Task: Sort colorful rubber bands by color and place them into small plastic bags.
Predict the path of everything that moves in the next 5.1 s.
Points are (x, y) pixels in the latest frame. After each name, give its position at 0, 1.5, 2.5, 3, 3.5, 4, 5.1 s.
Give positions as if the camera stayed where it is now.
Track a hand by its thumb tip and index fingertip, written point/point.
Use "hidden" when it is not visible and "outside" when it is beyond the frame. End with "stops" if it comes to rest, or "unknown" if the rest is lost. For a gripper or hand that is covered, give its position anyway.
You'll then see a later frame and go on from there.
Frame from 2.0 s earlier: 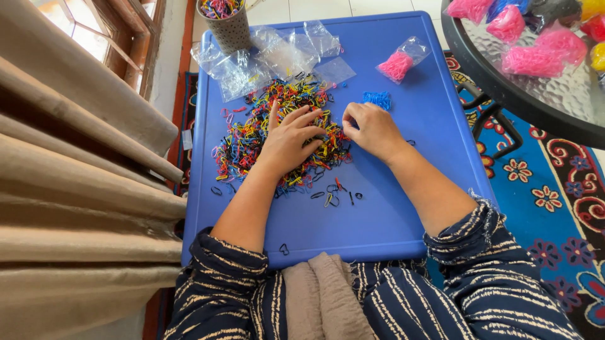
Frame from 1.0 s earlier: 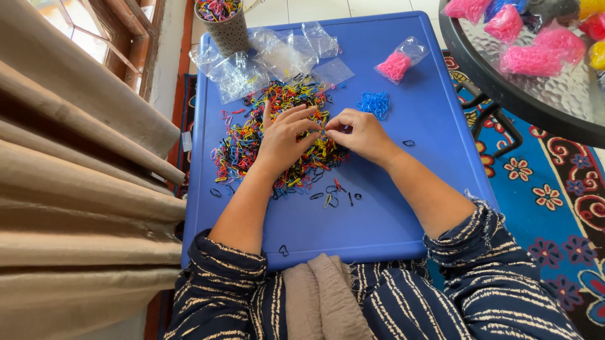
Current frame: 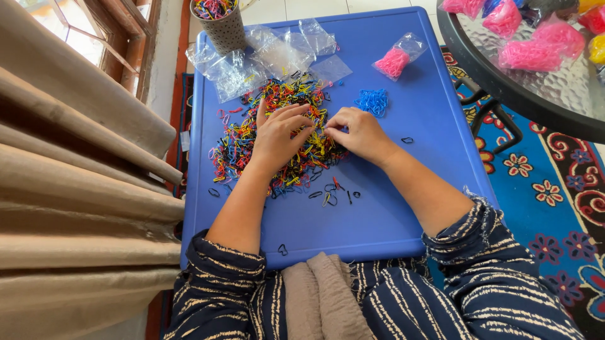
small blue rubber band: hidden hidden hidden hidden (317, 125) (315, 129) (351, 105)
left hand: (314, 128)/(313, 126) (308, 130)/(307, 127) (302, 125)/(306, 122) (309, 135)/(308, 124) (308, 127)/(309, 125) (311, 129)/(312, 128) (307, 126)/(305, 125)
right hand: (326, 131)/(327, 129) (358, 108)/(360, 104) (314, 134)/(316, 129) (326, 127)/(328, 124) (327, 125)/(325, 123) (316, 133)/(317, 129) (353, 109)/(357, 106)

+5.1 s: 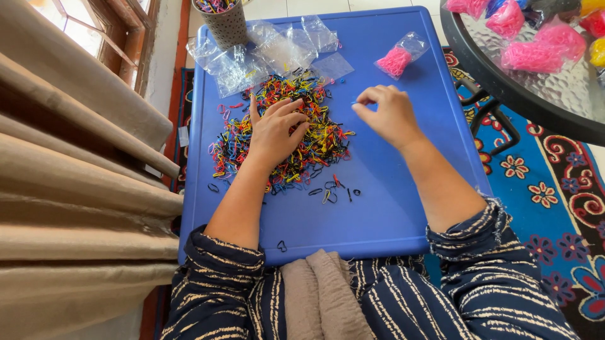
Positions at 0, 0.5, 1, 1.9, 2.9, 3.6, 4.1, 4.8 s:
small blue rubber band: hidden hidden hidden hidden (313, 134) (329, 119) (318, 128) (375, 99)
left hand: (309, 122)/(307, 122) (304, 118)/(305, 118) (301, 119)/(303, 118) (310, 135)/(310, 134) (311, 130)/(310, 131) (305, 148)/(307, 139) (312, 134)/(307, 133) (306, 131)/(303, 131)
right hand: (356, 106)/(359, 104) (347, 114)/(349, 111) (314, 141)/(314, 132) (329, 128)/(326, 122) (315, 136)/(318, 127) (330, 122)/(332, 118) (324, 131)/(324, 127) (381, 102)/(382, 102)

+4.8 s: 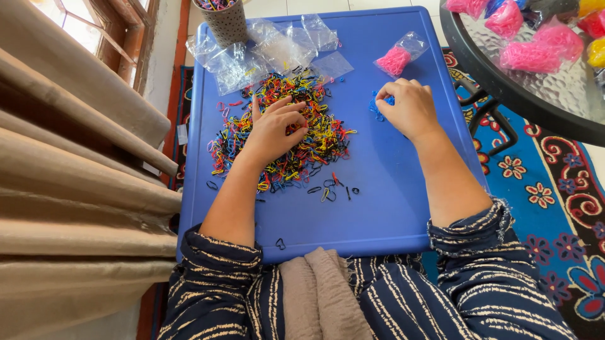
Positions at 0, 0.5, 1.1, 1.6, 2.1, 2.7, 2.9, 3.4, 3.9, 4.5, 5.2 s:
small blue rubber band: hidden hidden hidden hidden (312, 135) (315, 133) (315, 131) (315, 131) (327, 122) (388, 95) hidden
left hand: (306, 130)/(303, 129) (306, 131)/(303, 131) (305, 131)/(303, 131) (307, 144)/(309, 138) (308, 139)/(308, 135) (314, 138)/(313, 133) (309, 138)/(312, 126) (312, 135)/(311, 131) (308, 130)/(306, 130) (304, 125)/(306, 124) (309, 144)/(310, 132)
right hand: (381, 101)/(382, 101) (334, 123)/(334, 120) (331, 122)/(329, 118) (330, 127)/(323, 126) (324, 131)/(321, 130) (319, 133)/(321, 131) (321, 129)/(322, 128) (321, 130)/(324, 129) (329, 120)/(330, 125) (392, 95)/(391, 95) (322, 149)/(320, 138)

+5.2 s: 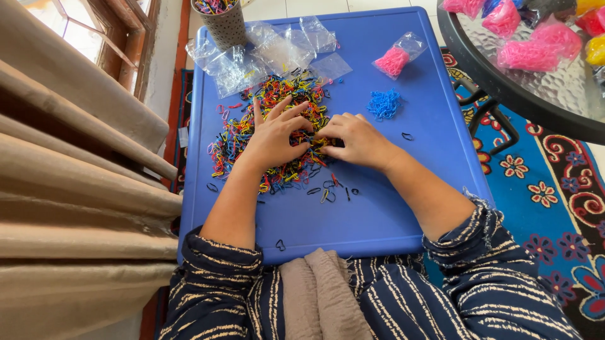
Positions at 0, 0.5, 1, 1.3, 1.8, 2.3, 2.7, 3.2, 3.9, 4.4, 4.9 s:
left hand: (308, 146)/(309, 134) (305, 138)/(308, 132) (305, 132)/(307, 126) (311, 131)/(314, 127) (313, 131)/(312, 130) (312, 154)/(303, 146) (308, 144)/(307, 141) (313, 139)/(311, 138) (308, 133)/(308, 126) (308, 134)/(308, 125) (311, 133)/(312, 124)
right hand: (321, 151)/(319, 139) (335, 134)/(334, 126) (313, 154)/(316, 147) (322, 132)/(324, 130) (324, 129)/(323, 129) (329, 126)/(328, 124) (329, 125)/(325, 121) (317, 137)/(317, 134) (383, 101)/(383, 96) (335, 127)/(332, 120) (326, 128)/(327, 124)

